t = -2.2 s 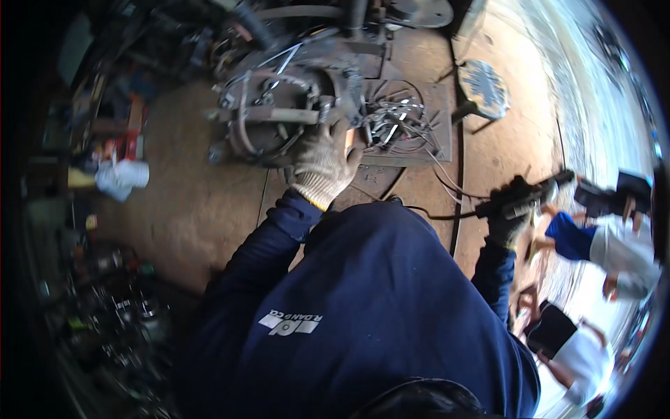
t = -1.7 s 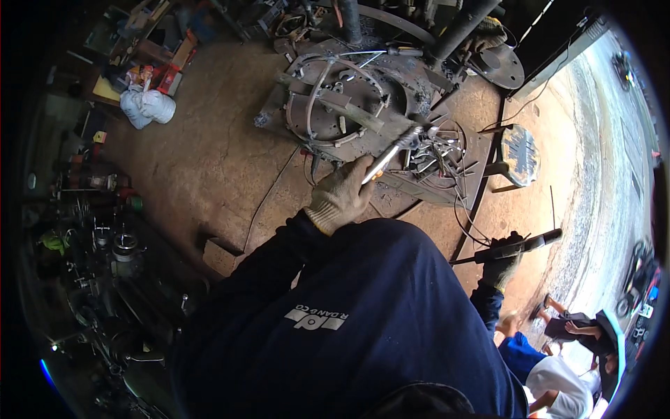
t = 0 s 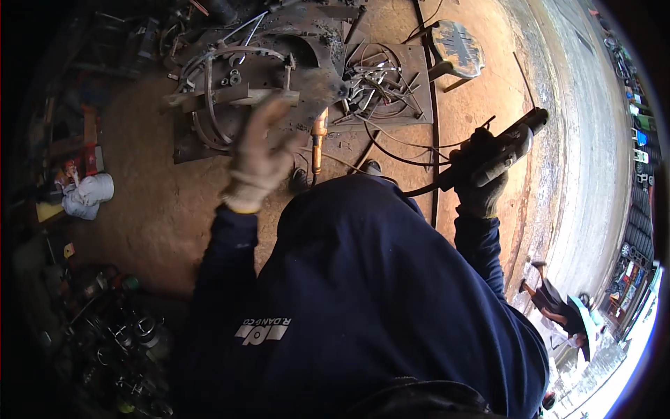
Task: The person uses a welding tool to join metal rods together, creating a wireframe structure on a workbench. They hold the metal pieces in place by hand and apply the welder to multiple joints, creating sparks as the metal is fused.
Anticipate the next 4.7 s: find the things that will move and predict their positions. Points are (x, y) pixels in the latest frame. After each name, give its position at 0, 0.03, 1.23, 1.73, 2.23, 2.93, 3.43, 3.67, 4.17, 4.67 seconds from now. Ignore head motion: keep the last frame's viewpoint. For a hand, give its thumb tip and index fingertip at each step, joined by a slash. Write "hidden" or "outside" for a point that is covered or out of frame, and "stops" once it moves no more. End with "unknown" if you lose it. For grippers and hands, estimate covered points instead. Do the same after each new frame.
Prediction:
black welding electrode holder: (500, 149) (502, 148) (492, 139) (443, 156) (418, 177) (432, 177) (413, 170) (413, 168) (415, 166) (419, 168)
curved metal rod wireframe: (237, 86) (237, 86) (366, 87) (286, 80) (316, 97) (305, 74) (305, 74) (305, 60) (306, 76) (305, 72)
left hand: (281, 121)/(262, 90) (309, 129)/(289, 92) (431, 129)/(443, 102) (289, 125)/(321, 106) (337, 81)/(382, 57) (370, 60)/(344, 36) (345, 55)/(349, 41) (304, 26)/(344, 5) (288, 63)/(325, 54) (325, 106)/(332, 32)
right hand: (490, 153)/(479, 134) (496, 151)/(482, 131) (493, 140)/(469, 122) (435, 160)/(426, 147) (406, 180)/(404, 166) (422, 179)/(418, 167) (396, 174)/(396, 167) (397, 173)/(397, 165) (403, 170)/(402, 162) (407, 172)/(406, 163)

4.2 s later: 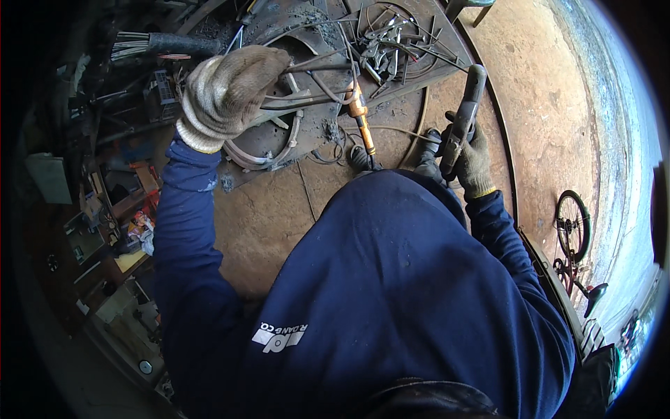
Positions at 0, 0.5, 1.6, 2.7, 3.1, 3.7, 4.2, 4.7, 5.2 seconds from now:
black welding electrode holder: (464, 118) (469, 119) (449, 128) (412, 124) (408, 123) (407, 121) (402, 115) stops
curved metal rod wireframe: (306, 68) (302, 67) (290, 67) (296, 66) (295, 69) (295, 69) (298, 66) (298, 66) (292, 66)
left hand: (266, 74)/(288, 51) (322, 98)/(275, 30) (245, 38)/outside (255, 21)/outside (263, 16)/outside (240, 16)/outside outside outside outside
right hand: (451, 127)/(450, 116) (456, 128)/(454, 117) (434, 144)/(439, 132) (406, 147)/(421, 125) (402, 143)/(417, 123) (403, 141)/(417, 121) (404, 142)/(418, 125) (407, 141)/(422, 122) (412, 142)/(409, 131)

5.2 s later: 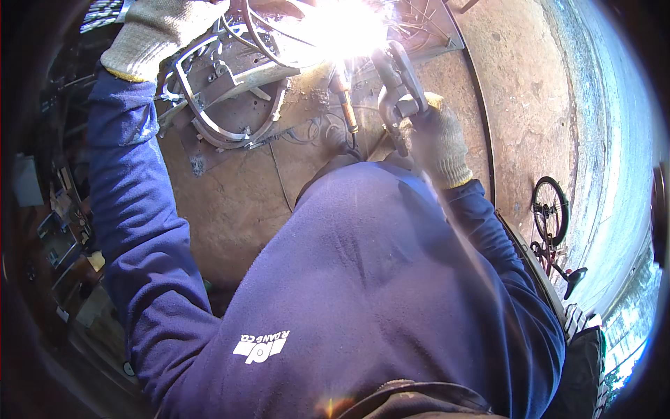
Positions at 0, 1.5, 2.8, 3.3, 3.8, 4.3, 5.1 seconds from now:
right hand: (409, 121)/(405, 109) (397, 121)/(417, 94) (405, 113)/(415, 93) (404, 113)/(405, 86) (404, 115)/(413, 92) (398, 114)/(409, 92) (408, 113)/(417, 94)

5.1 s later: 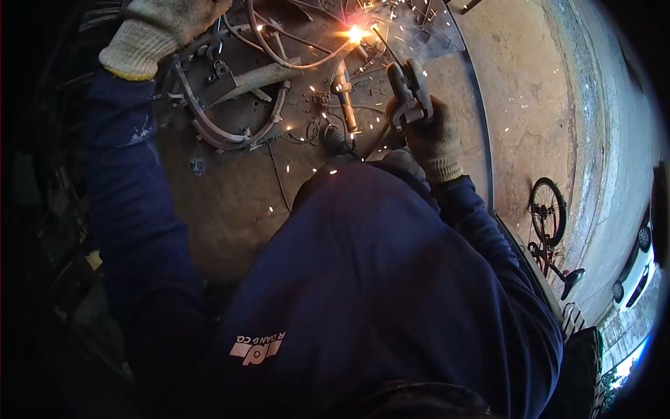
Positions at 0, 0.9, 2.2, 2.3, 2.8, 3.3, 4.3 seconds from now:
black welding electrode holder: (409, 94) (428, 98) (463, 99) (464, 100) (459, 100) (457, 95) (450, 99)
curved metal rod wireframe: (291, 31) (277, 12) outside outside (314, 8) (277, 1) (289, 50)
right hand: (409, 118)/(418, 98) (417, 120)/(434, 103) (449, 119)/(460, 108) (450, 120)/(462, 108) (448, 122)/(460, 109) (445, 116)/(456, 105) (440, 121)/(451, 107)

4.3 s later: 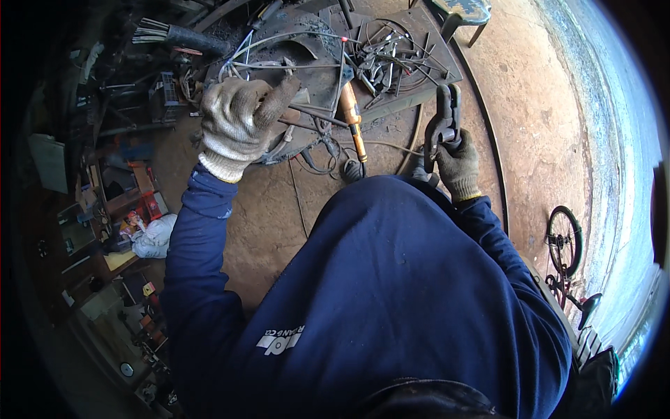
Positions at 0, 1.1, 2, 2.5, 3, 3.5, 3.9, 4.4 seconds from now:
black welding electrode holder: (443, 123) (400, 117) (398, 117) (396, 117) (392, 119) (387, 119) (384, 118) (383, 125)
curved metal rod wireframe: (293, 82) (288, 105) (310, 77) (325, 75) (324, 75) (325, 74) (326, 72) (328, 87)
left hand: (264, 110)/(293, 82) (287, 134)/(291, 130) (286, 63)/(293, 19) (303, 62)/(318, 10) (301, 51)/(319, 3) (302, 65)/(313, 7) (309, 63)/(322, 6) (295, 67)/(320, 37)
right hand: (434, 144)/(446, 130) (398, 143)/(410, 122) (398, 141)/(408, 118) (397, 139)/(408, 117) (395, 139)/(404, 117) (396, 143)/(405, 116) (395, 142)/(404, 114) (395, 148)/(403, 117)

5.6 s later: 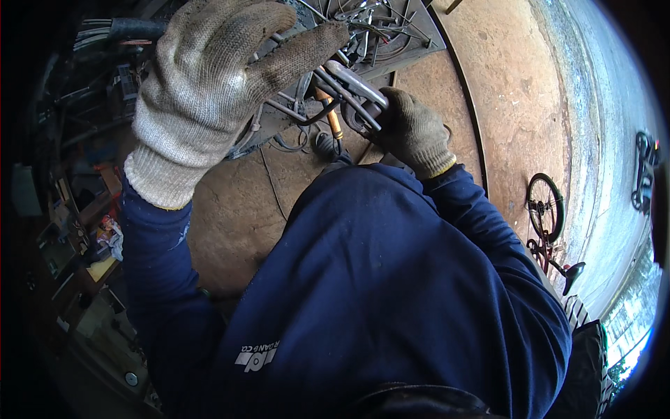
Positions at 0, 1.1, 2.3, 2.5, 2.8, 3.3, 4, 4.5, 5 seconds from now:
black welding electrode holder: (356, 96) (359, 97) (362, 92) (364, 91) (366, 93) (370, 88) (367, 87) (372, 83) (378, 86)
curved metal rod wireframe: (309, 79) (310, 78) (310, 79) (312, 77) (313, 78) (316, 76) (314, 77) (311, 79) (276, 80)
left hand: (294, 39)/(329, 31) (263, 67)/(336, 47) (289, 52)/(329, 42) (273, 62)/(329, 38) (263, 62)/(303, 27) (304, 49)/(346, 41) (270, 67)/(319, 43) (296, 49)/(343, 39) (267, 85)/(309, 92)
right hand: (368, 127)/(383, 94) (374, 116)/(379, 96) (377, 125)/(384, 93) (379, 118)/(379, 94) (382, 116)/(379, 100) (380, 116)/(388, 91) stops

